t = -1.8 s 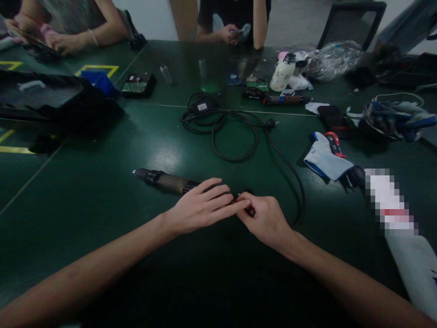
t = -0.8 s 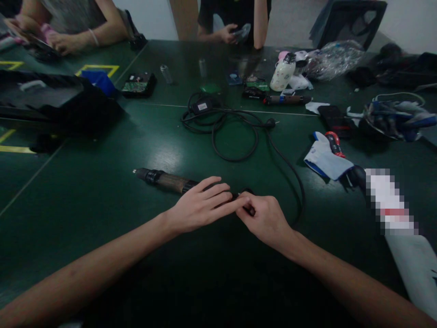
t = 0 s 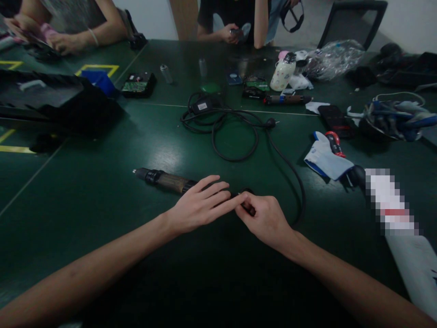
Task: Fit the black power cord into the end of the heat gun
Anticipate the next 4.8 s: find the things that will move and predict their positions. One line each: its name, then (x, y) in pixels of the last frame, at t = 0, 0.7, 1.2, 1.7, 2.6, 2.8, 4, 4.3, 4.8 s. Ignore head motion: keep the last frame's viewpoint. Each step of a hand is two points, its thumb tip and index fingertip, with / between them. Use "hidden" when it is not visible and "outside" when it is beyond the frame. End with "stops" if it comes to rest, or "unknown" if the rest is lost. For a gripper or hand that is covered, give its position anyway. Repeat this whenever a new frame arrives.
black and brown heat gun: (183, 186) (183, 185) (183, 185) (183, 185) (116, 167) (96, 167) (110, 177) (147, 187) (157, 192)
black power cord: (273, 147) (273, 147) (273, 147) (273, 147) (266, 148) (255, 148) (274, 140) stops
left hand: (225, 202)/(245, 195) (224, 202)/(244, 195) (225, 204)/(245, 199) (225, 205)/(245, 198) (169, 147)/(174, 134) (151, 139)/(153, 129) (209, 187)/(202, 191) (238, 237)/(233, 232) (239, 253)/(228, 248)
right hand: (238, 205)/(243, 211) (237, 204)/(242, 211) (238, 205)/(240, 210) (235, 205)/(238, 212) (242, 200)/(235, 184) (243, 201)/(236, 183) (245, 205)/(231, 198) (246, 209)/(233, 205) (245, 210)/(235, 210)

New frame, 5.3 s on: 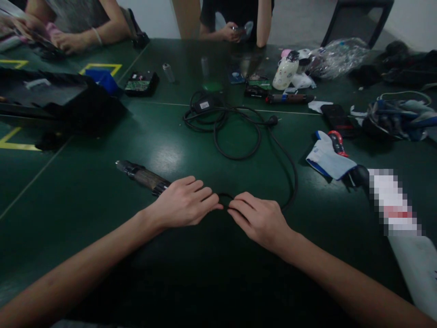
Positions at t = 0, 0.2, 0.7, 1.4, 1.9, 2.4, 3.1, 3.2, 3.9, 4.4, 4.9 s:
black and brown heat gun: (161, 185) (161, 182) (161, 180) (163, 181) (176, 189) stops
left hand: (219, 206)/(212, 202) (212, 199)/(207, 196) (200, 199)/(205, 190) (202, 196)/(201, 186) (221, 198)/(221, 186) (222, 200)/(221, 187) (222, 203)/(222, 187) (223, 204)/(222, 188) (223, 202)/(221, 188) (226, 202)/(220, 188) (228, 200)/(217, 190)
right hand: (232, 213)/(230, 208) (238, 205)/(236, 202) (238, 207)/(234, 203) (232, 211)/(228, 208) (238, 203)/(237, 203) stops

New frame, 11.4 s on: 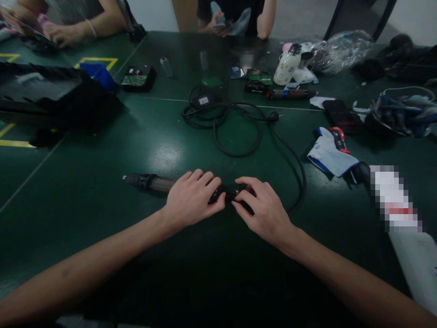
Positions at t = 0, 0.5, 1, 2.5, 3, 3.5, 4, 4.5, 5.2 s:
left hand: (224, 194)/(216, 187) (222, 201)/(220, 187) (221, 200)/(221, 187) (226, 196)/(218, 186) (222, 199)/(230, 194) stops

